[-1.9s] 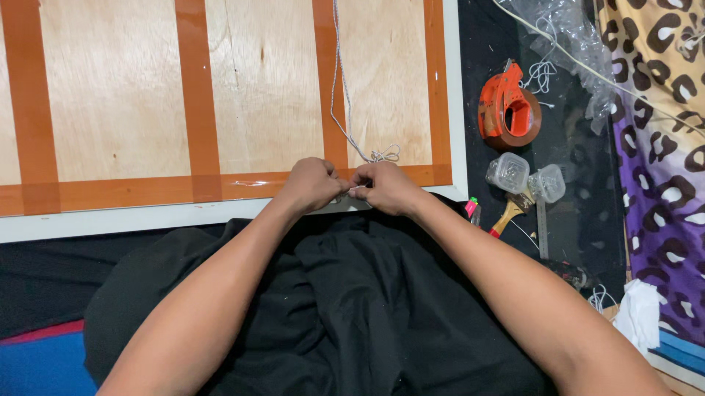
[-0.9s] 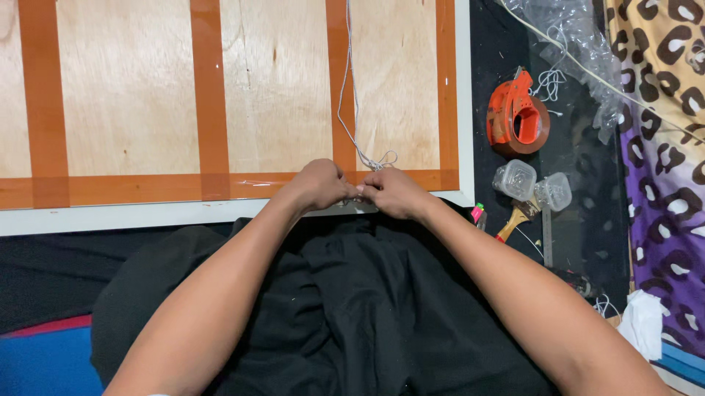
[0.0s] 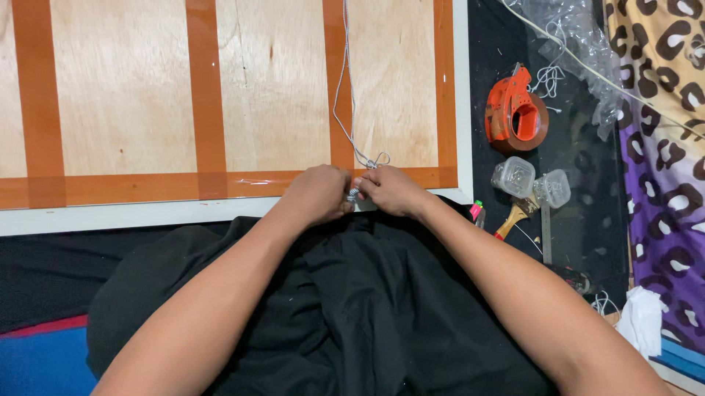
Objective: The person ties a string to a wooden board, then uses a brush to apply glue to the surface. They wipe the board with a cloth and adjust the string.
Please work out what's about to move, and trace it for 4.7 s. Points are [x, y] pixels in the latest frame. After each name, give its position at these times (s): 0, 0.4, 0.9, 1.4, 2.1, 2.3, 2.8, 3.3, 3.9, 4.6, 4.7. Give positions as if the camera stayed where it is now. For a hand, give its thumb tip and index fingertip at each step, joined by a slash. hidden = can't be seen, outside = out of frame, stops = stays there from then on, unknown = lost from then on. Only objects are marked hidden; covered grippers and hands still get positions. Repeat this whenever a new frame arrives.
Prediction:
left hand: [343, 206]/[337, 193] [337, 210]/[327, 210] [341, 199]/[344, 188] [345, 174]/[336, 176] [355, 191]/[344, 184] [352, 178]/[344, 181] [351, 170]/[348, 170] [352, 178]/[347, 179] [348, 176]/[343, 182] [345, 181]/[336, 179] [344, 177]/[337, 176]
right hand: [355, 181]/[365, 197] [355, 179]/[367, 196] [354, 182]/[361, 196] [355, 188]/[355, 181] [363, 180]/[360, 188] [368, 183]/[369, 177] [359, 192]/[368, 187] [360, 188]/[360, 183] [360, 184]/[368, 189] [360, 185]/[362, 186] [361, 184]/[363, 185]

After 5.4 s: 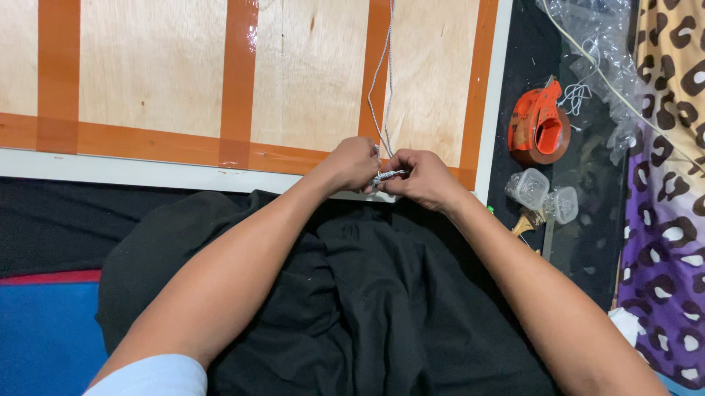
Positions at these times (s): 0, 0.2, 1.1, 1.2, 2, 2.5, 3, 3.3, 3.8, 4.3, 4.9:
left hand: [374, 160]/[373, 163] [377, 163]/[370, 164] [370, 174]/[364, 177] [369, 170]/[364, 175] [370, 171]/[367, 172] [371, 176]/[365, 182] [361, 176]/[362, 177] [370, 177]/[364, 183] [365, 179]/[358, 177] [380, 190]/[366, 180] [372, 177]/[362, 184]

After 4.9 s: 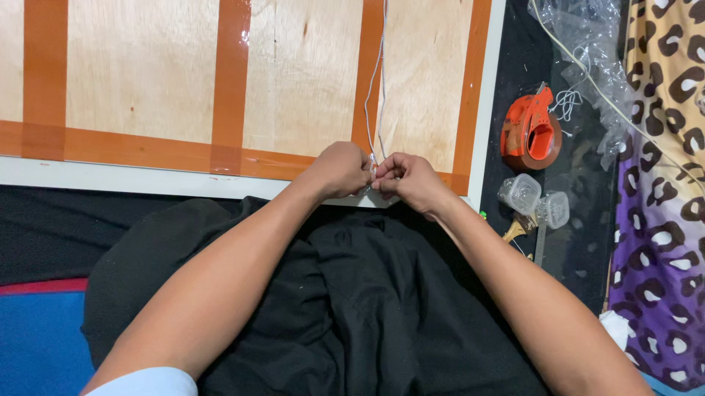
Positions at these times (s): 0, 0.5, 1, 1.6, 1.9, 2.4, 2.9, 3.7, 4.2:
left hand: [370, 179]/[359, 186] [373, 172]/[363, 178] [358, 173]/[354, 181] [366, 169]/[354, 170] [374, 175]/[360, 174] [376, 177]/[370, 175] [376, 171]/[363, 155] [377, 166]/[354, 162] [361, 167]/[361, 140]
right hand: [377, 186]/[380, 178] [385, 177]/[382, 171] [402, 159]/[410, 161] [376, 164]/[370, 166] [377, 160]/[371, 158] [380, 168]/[375, 176] [382, 177]/[376, 172] [373, 180]/[373, 184] [369, 180]/[373, 186]

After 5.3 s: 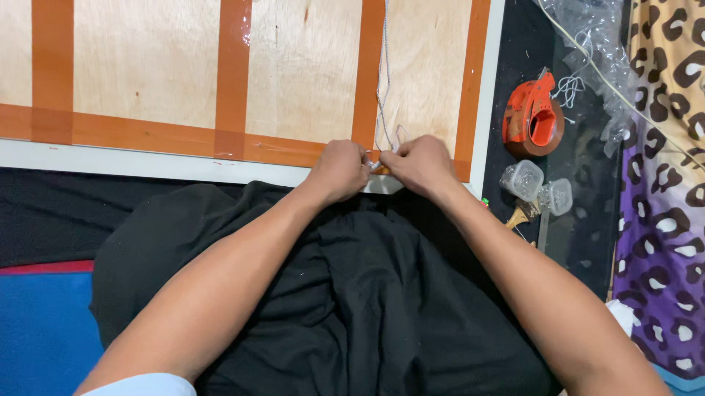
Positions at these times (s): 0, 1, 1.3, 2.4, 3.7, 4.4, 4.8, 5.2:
white hanging string: [381, 108] [394, 99] [391, 101] [391, 97] stops
left hand: [366, 165]/[364, 163] [364, 171]/[362, 164] [363, 165]/[363, 164] [360, 161]/[361, 170] [362, 158]/[357, 169] [369, 169]/[348, 174] [367, 171]/[353, 158] [363, 145]/[355, 156]
right hand: [382, 155]/[388, 165] [374, 164]/[376, 165] [375, 164]/[375, 164] [370, 167]/[366, 162] [368, 170]/[378, 165] [368, 176]/[370, 166] [371, 168]/[372, 165] [370, 170]/[370, 165]

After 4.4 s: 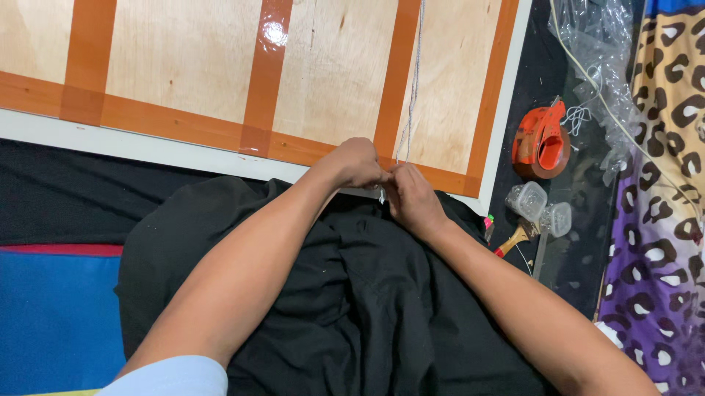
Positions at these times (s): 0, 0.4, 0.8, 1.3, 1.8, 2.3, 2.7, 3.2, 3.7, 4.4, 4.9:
left hand: [387, 180]/[366, 183] [385, 182]/[372, 169] [384, 157]/[375, 167] [384, 164]/[358, 175] [377, 181]/[369, 191] [382, 171]/[372, 177] [379, 174]/[369, 173] [377, 174]/[364, 180] [374, 178]/[368, 174] [369, 179]/[363, 177] [372, 185]/[370, 178]
right hand: [387, 187]/[391, 178] [390, 180]/[391, 176] [388, 181]/[388, 177] [387, 184]/[388, 181] [398, 187]/[401, 176] [400, 176]/[403, 176] [400, 178]/[401, 176] [400, 180]/[400, 177] [389, 179]/[393, 177] [393, 183]/[399, 179] [399, 187]/[403, 187]

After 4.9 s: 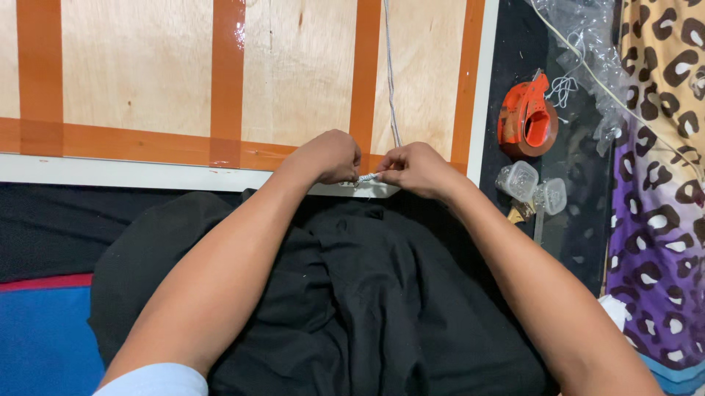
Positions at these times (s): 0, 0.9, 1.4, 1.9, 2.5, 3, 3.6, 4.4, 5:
white hanging string: [392, 106] [396, 106] [399, 106] [401, 103] [407, 105] [405, 110] [406, 100] stops
left hand: [352, 179]/[349, 172] [371, 185]/[365, 176] [357, 182]/[359, 174] [357, 175]/[355, 167] [355, 169]/[351, 162] [361, 171]/[352, 168] [356, 166]/[368, 153] [360, 174]/[359, 169] [364, 170]/[357, 162]
right hand: [378, 179]/[383, 178] [397, 154]/[403, 155] [387, 193]/[386, 179] [389, 179]/[389, 173] [387, 187]/[386, 181] [366, 179]/[369, 170] [393, 180]/[395, 169] [367, 186]/[371, 176] [370, 184]/[377, 181]

